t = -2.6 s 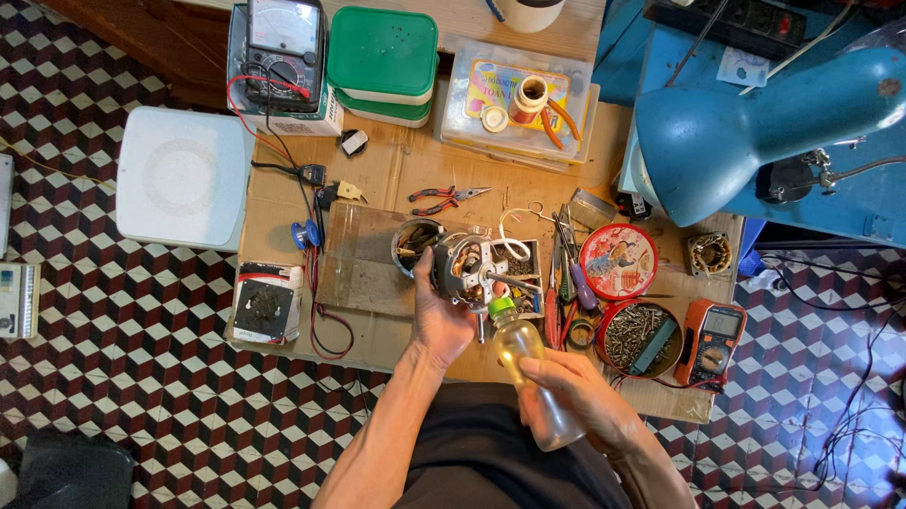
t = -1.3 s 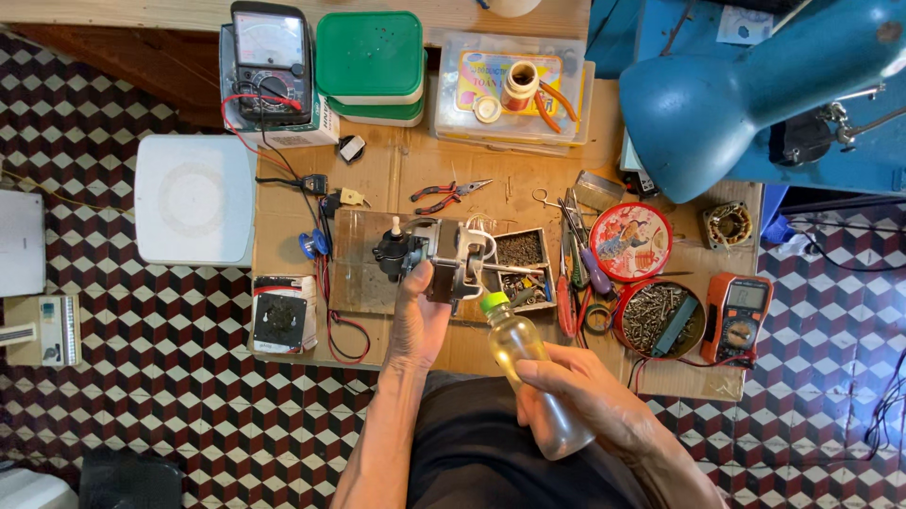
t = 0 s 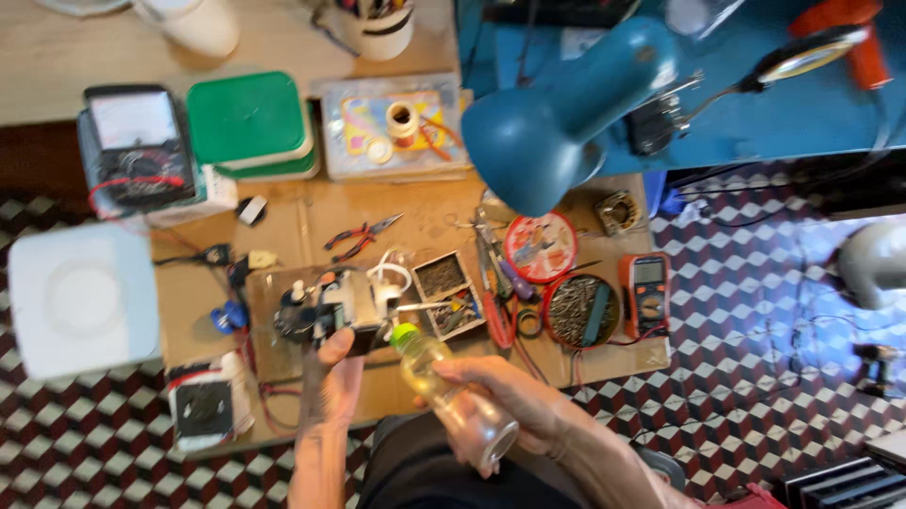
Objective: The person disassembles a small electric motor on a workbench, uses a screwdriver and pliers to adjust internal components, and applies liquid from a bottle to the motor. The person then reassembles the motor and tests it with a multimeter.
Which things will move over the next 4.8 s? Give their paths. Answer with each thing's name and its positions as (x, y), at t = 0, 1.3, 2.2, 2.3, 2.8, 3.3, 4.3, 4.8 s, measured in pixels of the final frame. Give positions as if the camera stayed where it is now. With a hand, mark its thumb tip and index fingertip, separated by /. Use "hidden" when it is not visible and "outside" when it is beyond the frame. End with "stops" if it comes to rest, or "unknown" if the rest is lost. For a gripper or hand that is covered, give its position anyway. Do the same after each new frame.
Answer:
small electric motor with white cable: (344, 308) (448, 321) (451, 327) (440, 340) (424, 339) (423, 333) (416, 334) (404, 360)
clear plastic oil bottle with green cap: (454, 399) (739, 130) stops
left hand: (345, 337)/(333, 283) (397, 312)/(458, 303) (406, 310)/(466, 314) (403, 310)/(463, 316) (383, 310)/(453, 313) (379, 305)/(446, 309) (369, 306)/(439, 310) (366, 323)/(428, 328)
right hand: (451, 366)/(431, 399) (565, 318)/(560, 295) (441, 334)/(485, 323) (441, 333)/(497, 326) (450, 347)/(482, 334) (450, 330)/(498, 334) (442, 345)/(486, 338) (411, 410)/(436, 411)

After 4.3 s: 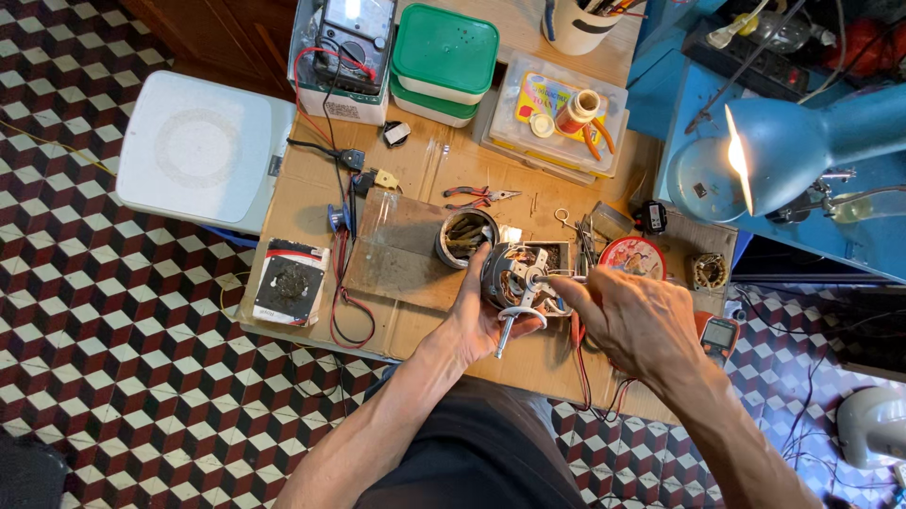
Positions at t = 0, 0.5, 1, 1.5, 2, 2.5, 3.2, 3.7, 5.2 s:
small electric motor with white cable: (518, 279) (529, 286) (544, 289) (505, 252) (485, 224) (504, 294) (473, 242) (476, 244) (492, 251)
left hand: (476, 242)/(530, 273) (479, 252)/(530, 278) (488, 259)/(530, 288) (450, 225)/(510, 249) (451, 210)/(491, 231) (486, 293)/(505, 282) (469, 240)/(462, 242) (473, 258)/(452, 269) (470, 328)/(468, 301)
right hand: (562, 287)/(596, 298) (537, 322)/(560, 330) (547, 314)/(568, 320) (531, 262)/(545, 272) (541, 230)/(541, 243) (534, 283)/(523, 257) (520, 380)/(507, 379) (523, 363)/(518, 355) (528, 343)/(520, 337)

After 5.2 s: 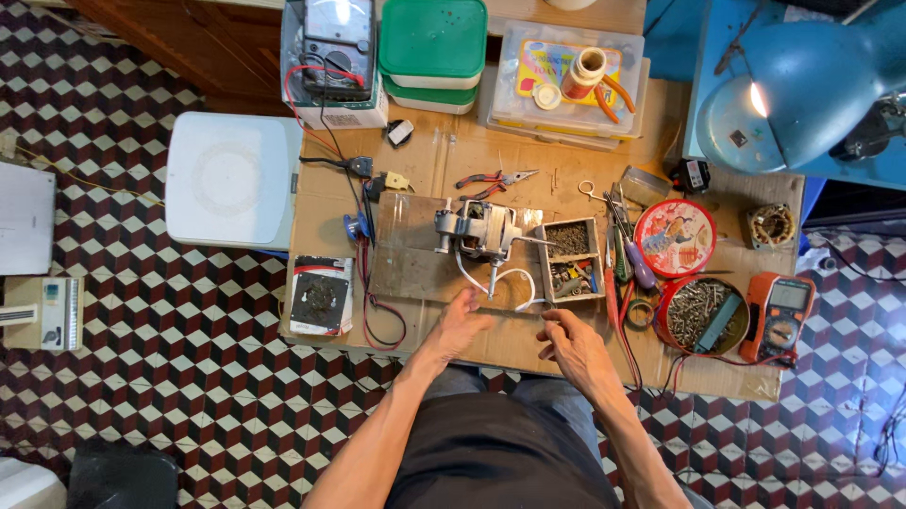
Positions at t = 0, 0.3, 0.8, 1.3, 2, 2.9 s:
left hand: (493, 317)/(489, 289) (485, 298)/(489, 298) (468, 312)/(483, 320) (451, 306)/(468, 311) (452, 301)/(455, 285) (453, 276)/(453, 245)
right hand: (554, 327)/(546, 320) (542, 332)/(521, 352) (615, 333)/(589, 324) (536, 300)/(507, 316) (561, 447)/(535, 394) (551, 419)/(573, 391)

